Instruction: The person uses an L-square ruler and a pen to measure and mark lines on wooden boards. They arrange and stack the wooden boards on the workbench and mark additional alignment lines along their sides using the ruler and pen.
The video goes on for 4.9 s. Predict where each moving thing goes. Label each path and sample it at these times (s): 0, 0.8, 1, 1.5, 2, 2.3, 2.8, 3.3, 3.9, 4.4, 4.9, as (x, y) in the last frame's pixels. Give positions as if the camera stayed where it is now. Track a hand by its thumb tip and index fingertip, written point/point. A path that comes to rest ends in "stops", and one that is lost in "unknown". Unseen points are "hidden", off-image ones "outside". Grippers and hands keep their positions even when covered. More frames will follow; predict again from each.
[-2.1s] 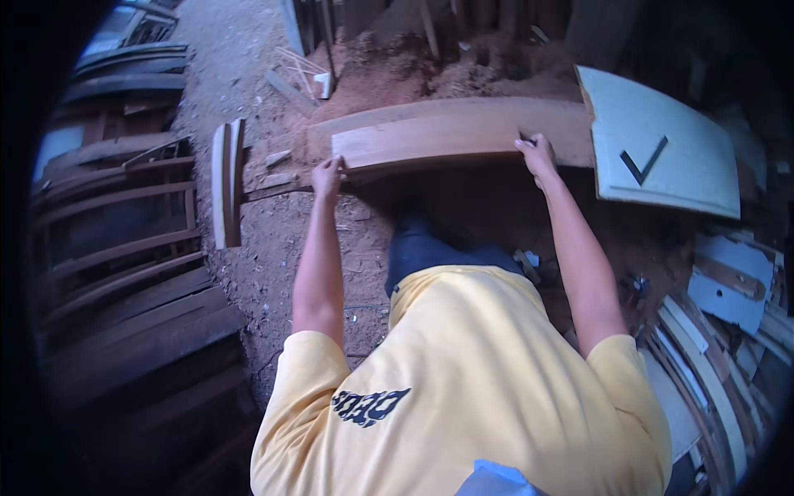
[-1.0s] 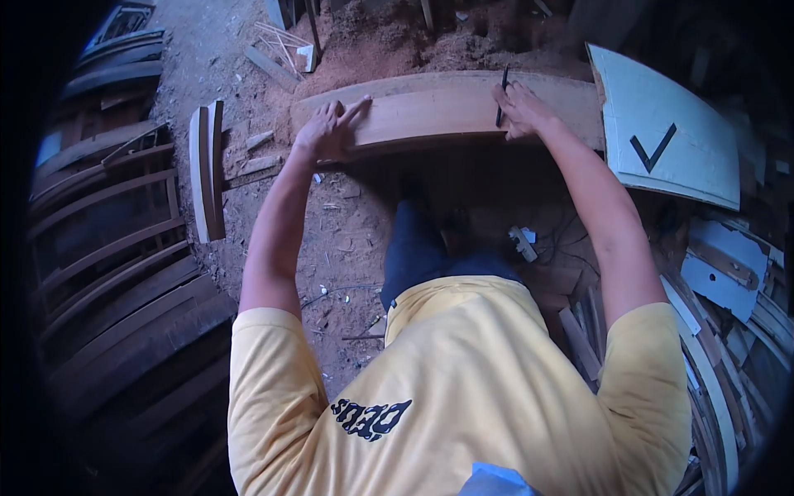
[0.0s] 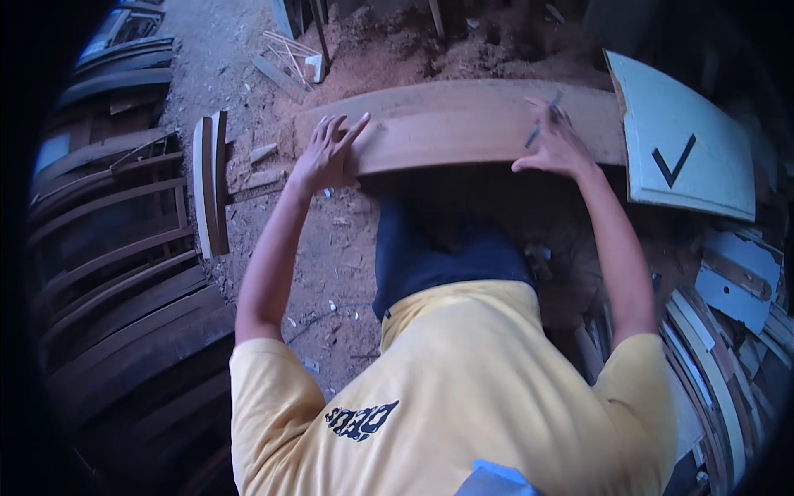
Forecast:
wide wooden board: (440, 140) (421, 131) (424, 136) (431, 138) (442, 131) (447, 128) (451, 122) (447, 124) (431, 135) stops
wooden board with marked lines: (202, 186) (202, 186) (202, 186) (202, 186) (202, 186) (202, 186) (202, 186) (202, 186) (199, 183) (193, 181) (186, 183)
black pen: (543, 119) (574, 183) (564, 192) (557, 188) (557, 181) (551, 180) (556, 186) (558, 187) hidden hidden (568, 218)
left hand: (353, 178)/(362, 116) (333, 174)/(327, 166) (332, 174)/(325, 166) (329, 172)/(320, 165) (326, 172)/(314, 163) (323, 174)/(312, 163) (322, 174)/(311, 164) (317, 172)/(306, 164) (212, 205)/(194, 206) (212, 201)/(190, 203) (215, 226)/(196, 242)
right hand: (524, 160)/(534, 100) (560, 157)/(571, 174) (550, 160)/(561, 180) (548, 160)/(557, 184) (547, 158)/(558, 181) (543, 159)/(554, 182) (544, 164)/(557, 188) (549, 164)/(556, 183) (595, 171)/(601, 158) (601, 166)/(609, 152) (571, 205)/(578, 193)

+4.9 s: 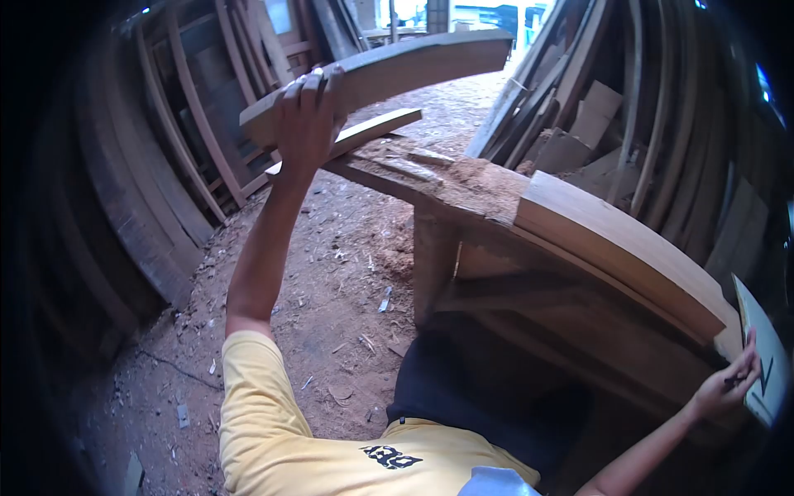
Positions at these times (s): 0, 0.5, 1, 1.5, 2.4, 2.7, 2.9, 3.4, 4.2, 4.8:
wide wooden board: (630, 254) (630, 254) (630, 254) (630, 254) (630, 254) (630, 254) (630, 254) (619, 266) (625, 271) (618, 261)
wooden board with marked lines: (372, 74) (540, 131) (613, 153) (648, 194) (633, 230) (629, 227) stops
black pen: (734, 381) (743, 295) (780, 284) (755, 266) (740, 321) (720, 341) (725, 339) (724, 346) stops
left hand: (345, 114)/(338, 70) (457, 162)/(434, 126) (535, 163)/(541, 111) (583, 173)/(594, 151) (580, 189)/(577, 155) (486, 178)/(489, 165) (507, 182)/(514, 171) (509, 188)/(512, 182) (498, 187)/(497, 186) (511, 191)/(508, 185)
right hand: (746, 353)/(751, 340) (704, 261)/(738, 241) (743, 262)/(784, 228) (731, 266)/(746, 258) (723, 313)/(731, 296) (718, 321)/(726, 306) (723, 322)/(731, 308) (726, 326)/(730, 315) (724, 327)/(725, 322) (728, 328)/(729, 324)

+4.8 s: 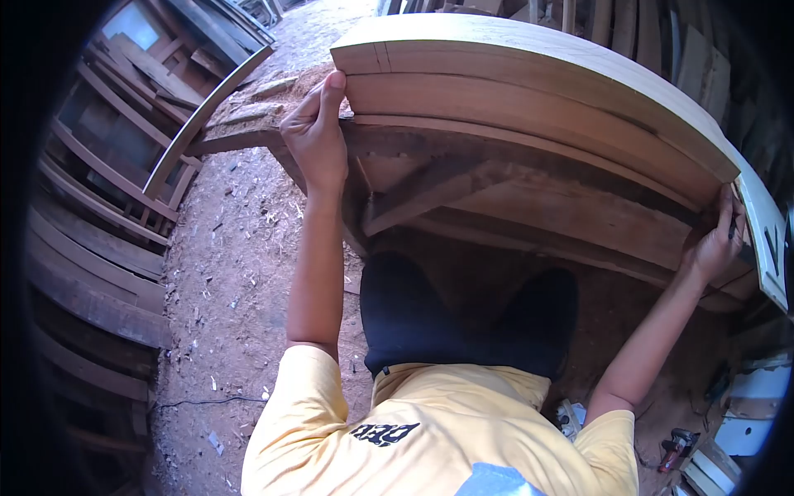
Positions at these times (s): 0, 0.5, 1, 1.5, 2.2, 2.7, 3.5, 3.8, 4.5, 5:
wide wooden board: (540, 114) (541, 113) (534, 110) (524, 104) (559, 113) stops
black pen: (732, 223) (716, 228) (714, 234) (736, 250) hidden (727, 348) (714, 308) (720, 296) (710, 279) (705, 243)
metal L-square ruler: (774, 252) (774, 252) (774, 252) (774, 252) (783, 266) (692, 314) (713, 167) (717, 176) (717, 179) (722, 188)
left hand: (333, 79)/(336, 74) (346, 98)/(347, 95) (335, 99)/(331, 95) (325, 106)/(324, 98) (597, 190)/(604, 150) (679, 302)/(697, 287) (692, 106)/(675, 90) (700, 122)/(685, 103) (699, 126)/(688, 114) (711, 132)/(700, 120)
right hand: (729, 193)/(729, 186) (706, 201)/(709, 196) (707, 195)/(707, 196) (741, 216)/(741, 213) (787, 255)/(789, 250) (704, 330)/(713, 309) (740, 288)/(735, 239) (734, 307)/(734, 250) (715, 260)/(724, 250) (703, 224)/(714, 223)

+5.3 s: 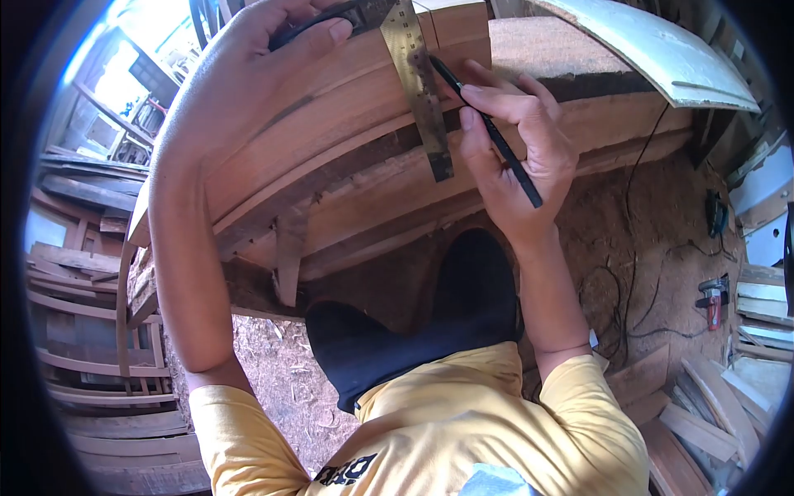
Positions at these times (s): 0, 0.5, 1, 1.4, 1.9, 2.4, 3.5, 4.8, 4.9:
black pen: (486, 130) (499, 170) (488, 127) (489, 176) (487, 130) (490, 132) (520, 158) (497, 180) (512, 180)
metal L-square ruler: (409, 60) (411, 59) (411, 64) (411, 69) (412, 64) (412, 67) (425, 58) (426, 68) (428, 65)
right hand: (469, 113)/(473, 102) (481, 146)/(483, 140) (476, 119)/(473, 101) (480, 167)/(475, 152) (479, 123)/(473, 101) (480, 126)/(474, 106) (510, 153)/(513, 134) (503, 173)/(495, 159) (505, 171)/(498, 155)

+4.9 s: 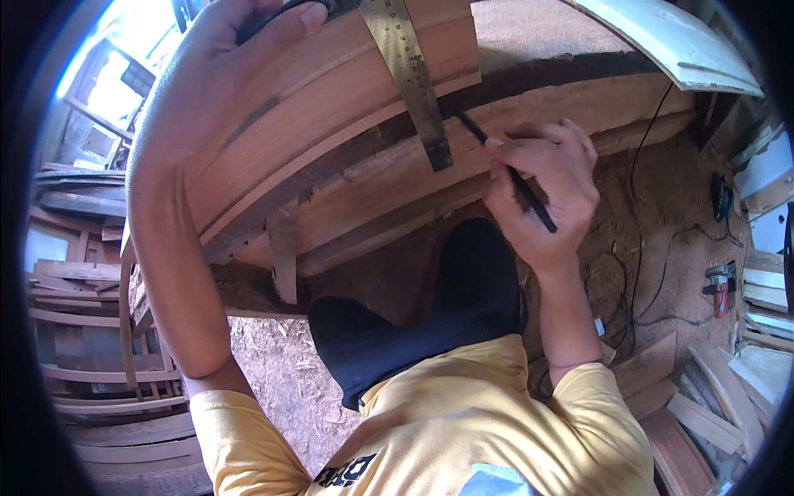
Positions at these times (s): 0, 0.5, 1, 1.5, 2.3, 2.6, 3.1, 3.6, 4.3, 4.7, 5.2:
black pen: (507, 171) (490, 111) (501, 169) (466, 188) (258, 316) (230, 322) (197, 330) (178, 322) (174, 310) (78, 288) (91, 210)
metal L-square ruler: (399, 50) (398, 52) (396, 50) (216, 152) (154, 232) (148, 239) (148, 247) (152, 245) (150, 248) (117, 285) (128, 266)
left hand: (316, 2)/(313, 5) (316, 11)/(308, 15) (323, 6)/(315, 12) (161, 166)/(163, 147) (125, 226)/(121, 187) (122, 230)/(119, 195) (120, 238)/(116, 203) (120, 233)/(119, 201) (121, 235)/(117, 206) (90, 267)/(83, 252) (97, 264)/(92, 221)
right hand: (500, 162)/(490, 144) (481, 112)/(480, 90) (497, 164)/(493, 151) (471, 191)/(468, 168) (266, 321)/(247, 304) (239, 329)/(220, 313) (206, 335)/(187, 323) (186, 324)/(167, 312) (178, 313)/(165, 296) (60, 270)/(61, 233) (103, 219)/(100, 211)

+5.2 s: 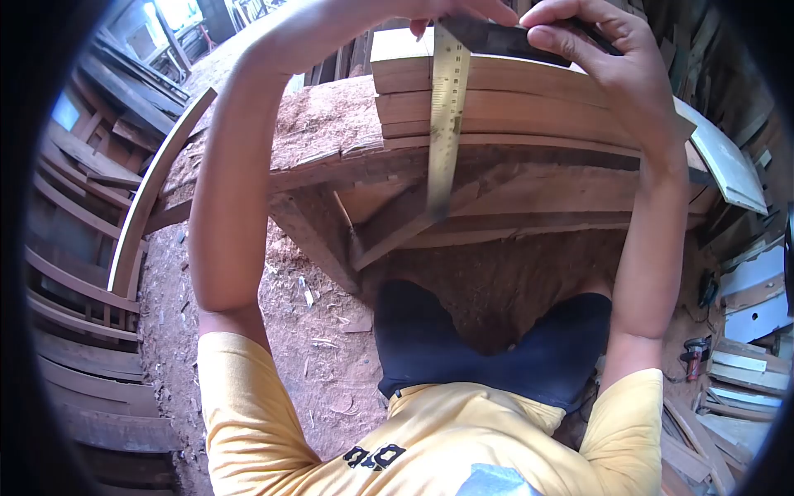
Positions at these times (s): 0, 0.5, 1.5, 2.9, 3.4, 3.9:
black pen: (598, 35) (584, 51) (578, 53) (436, 205) (441, 198) (436, 186)
metal L-square ruler: (449, 87) (453, 94) (444, 100) stops
left hand: (466, 33)/(507, 5) (485, 45)/(511, 18) (477, 44)/(494, 26) (473, 48)/(487, 27) (474, 43)/(486, 25) (478, 47)/(492, 29)
right hand: (531, 28)/(530, 18) (534, 51)/(529, 25) (536, 45)/(533, 18) (422, 224)/(423, 194) (427, 215)/(428, 184) (421, 208)/(422, 180)

